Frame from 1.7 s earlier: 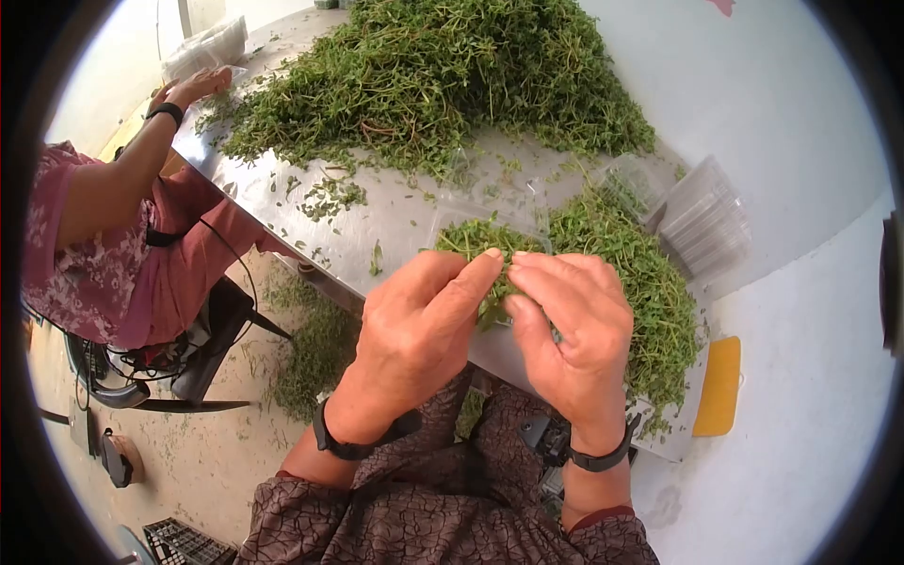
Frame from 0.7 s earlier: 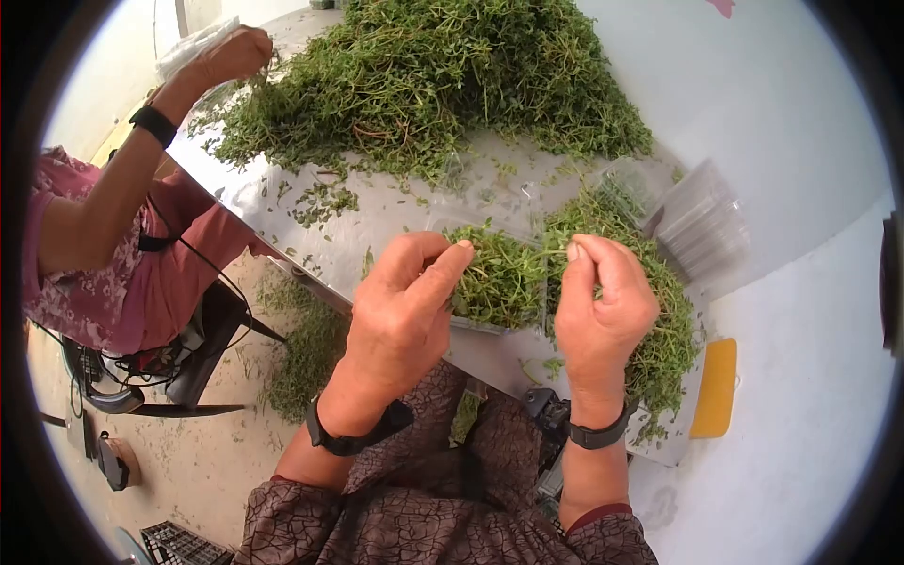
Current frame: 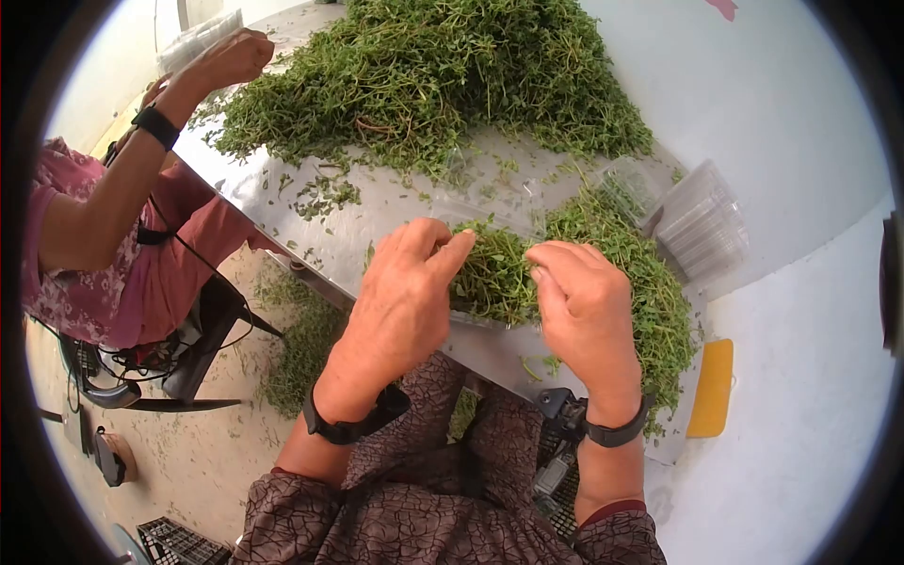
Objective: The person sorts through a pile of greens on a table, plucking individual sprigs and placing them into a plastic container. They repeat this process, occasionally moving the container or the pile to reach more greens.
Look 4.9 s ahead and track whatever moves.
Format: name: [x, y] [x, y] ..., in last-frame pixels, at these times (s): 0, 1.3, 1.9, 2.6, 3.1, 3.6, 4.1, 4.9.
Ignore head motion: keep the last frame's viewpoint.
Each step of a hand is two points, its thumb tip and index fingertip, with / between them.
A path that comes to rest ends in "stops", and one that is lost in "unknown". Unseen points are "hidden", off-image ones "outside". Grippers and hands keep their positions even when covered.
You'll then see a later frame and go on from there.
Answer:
left hand: [426, 277]/[466, 234] [400, 286]/[426, 248] [453, 326]/[464, 287] [500, 315]/[502, 270] [472, 309]/[492, 266] [399, 251]/[411, 225] [415, 274]/[417, 257] [393, 265]/[399, 241]
right hand: [541, 274]/[538, 255] [541, 316]/[546, 266] [508, 309]/[526, 257] [533, 291]/[537, 251] [567, 335]/[569, 288] [562, 355]/[573, 309] [540, 356]/[555, 309] [557, 358]/[575, 311]

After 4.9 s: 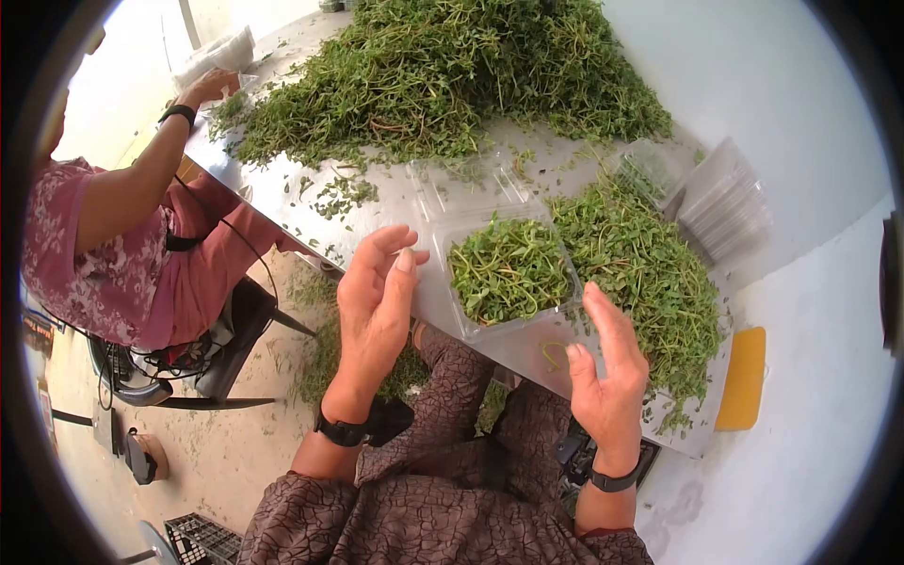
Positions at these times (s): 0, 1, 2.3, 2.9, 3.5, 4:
thick-stemmed sprig with a few leaves: hidden hidden [647, 299] [674, 292] [643, 348] [578, 395]
left hand: [405, 256]/[412, 233] [429, 248]/[429, 218] [414, 288]/[424, 263] [445, 321]/[457, 299] [604, 398]/[622, 313] [551, 409]/[562, 393]
right hand: [575, 344]/[590, 295] [613, 337]/[626, 298] [644, 301]/[651, 312] [683, 279]/[676, 276] [640, 346]/[625, 335] [569, 400]/[571, 386]

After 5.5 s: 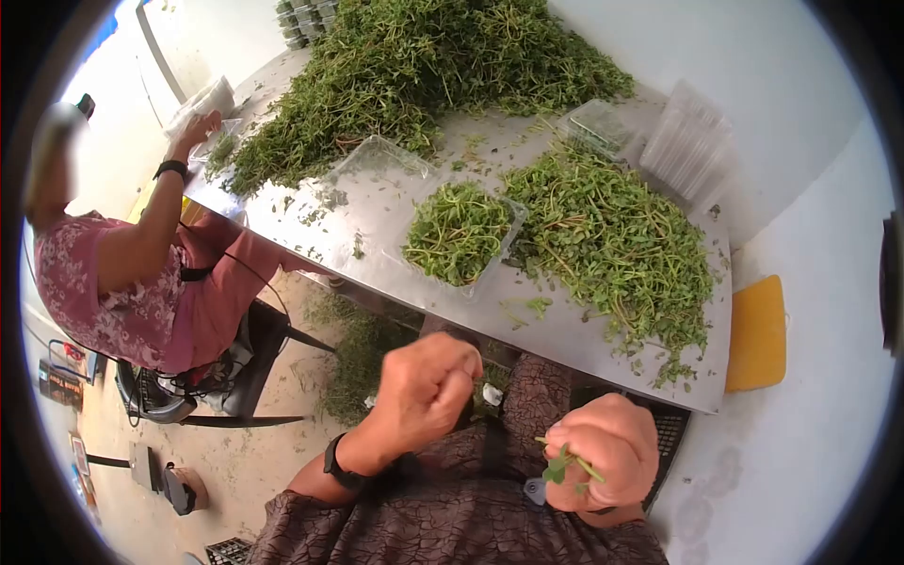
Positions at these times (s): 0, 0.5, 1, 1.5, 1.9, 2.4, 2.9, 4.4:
thick-stemmed sprig with a few leaves: [565, 460] [551, 386] [533, 369] [533, 340] [497, 262] [476, 250] hidden hidden
thin curved green sprig: [528, 308] [528, 308] [528, 308] [528, 308] [528, 308] [528, 308] [528, 308] [552, 295]
left hand: [458, 364]/[471, 364] [420, 230]/[436, 205] [423, 253]/[433, 216] [426, 298]/[437, 267] [408, 306]/[420, 286] [401, 308]/[400, 286] [422, 317]/[423, 284] [452, 355]/[455, 315]
right hand: [539, 441]/[547, 427] [533, 380]/[543, 369] [513, 372]/[523, 362] [514, 350]/[526, 348] [492, 279]/[495, 292] [503, 263]/[493, 255] [516, 275]/[505, 245] [559, 305]/[565, 305]

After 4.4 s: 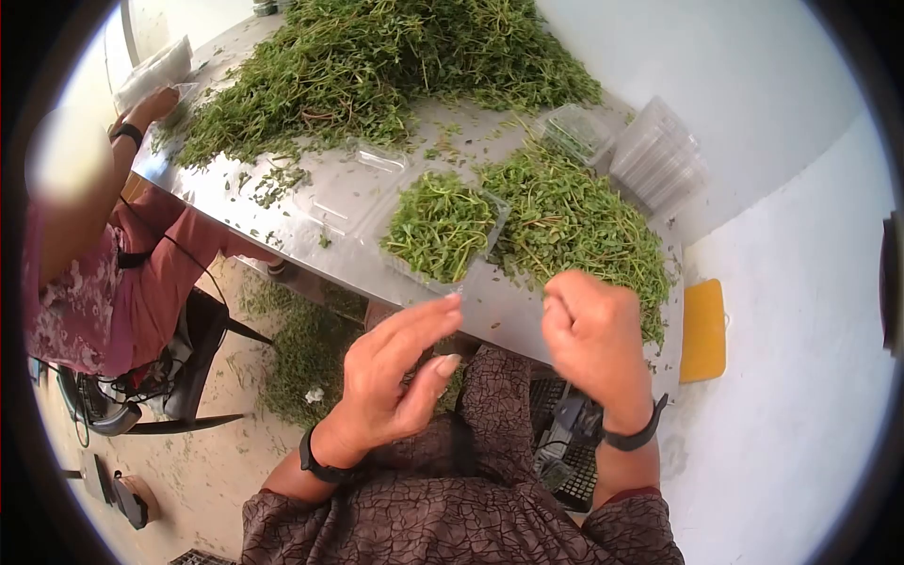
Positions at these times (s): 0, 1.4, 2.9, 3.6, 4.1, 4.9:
thin curved green sprig: [545, 295] [407, 215] [473, 350] [455, 235] [450, 228] hidden
left hand: [447, 357]/[457, 316] [402, 224]/[413, 194] [463, 385]/[492, 365] [443, 242]/[451, 227] [441, 230]/[443, 214] [430, 277]/[444, 249]
right hand: [551, 305]/[558, 305] [491, 234]/[496, 221] [509, 391]/[509, 387] [521, 393]/[524, 387] [517, 397]/[523, 392] [621, 275]/[619, 259]

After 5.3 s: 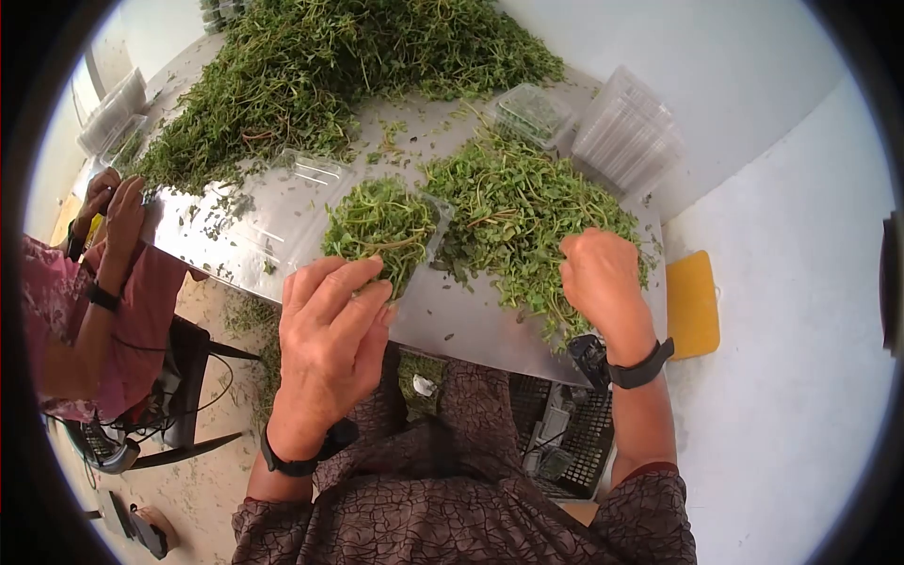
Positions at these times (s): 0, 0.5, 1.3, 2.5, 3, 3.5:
leafy green sprig: [568, 249] [588, 247] [480, 180] [414, 213] hidden hidden
long pale-stemmed sprig: hidden hidden hidden hidden [470, 180] [447, 374]
left hand: [372, 313]/[380, 290] [379, 324]/[395, 300] [363, 323]/[367, 295] [335, 309]/[339, 285] [332, 310]/[333, 284] [408, 380]/[418, 348]
right hand: [572, 261]/[572, 257] [588, 260]/[591, 265] [481, 189]/[469, 195] [455, 203]/[449, 164] [496, 185]/[487, 171] [442, 374]/[439, 362]

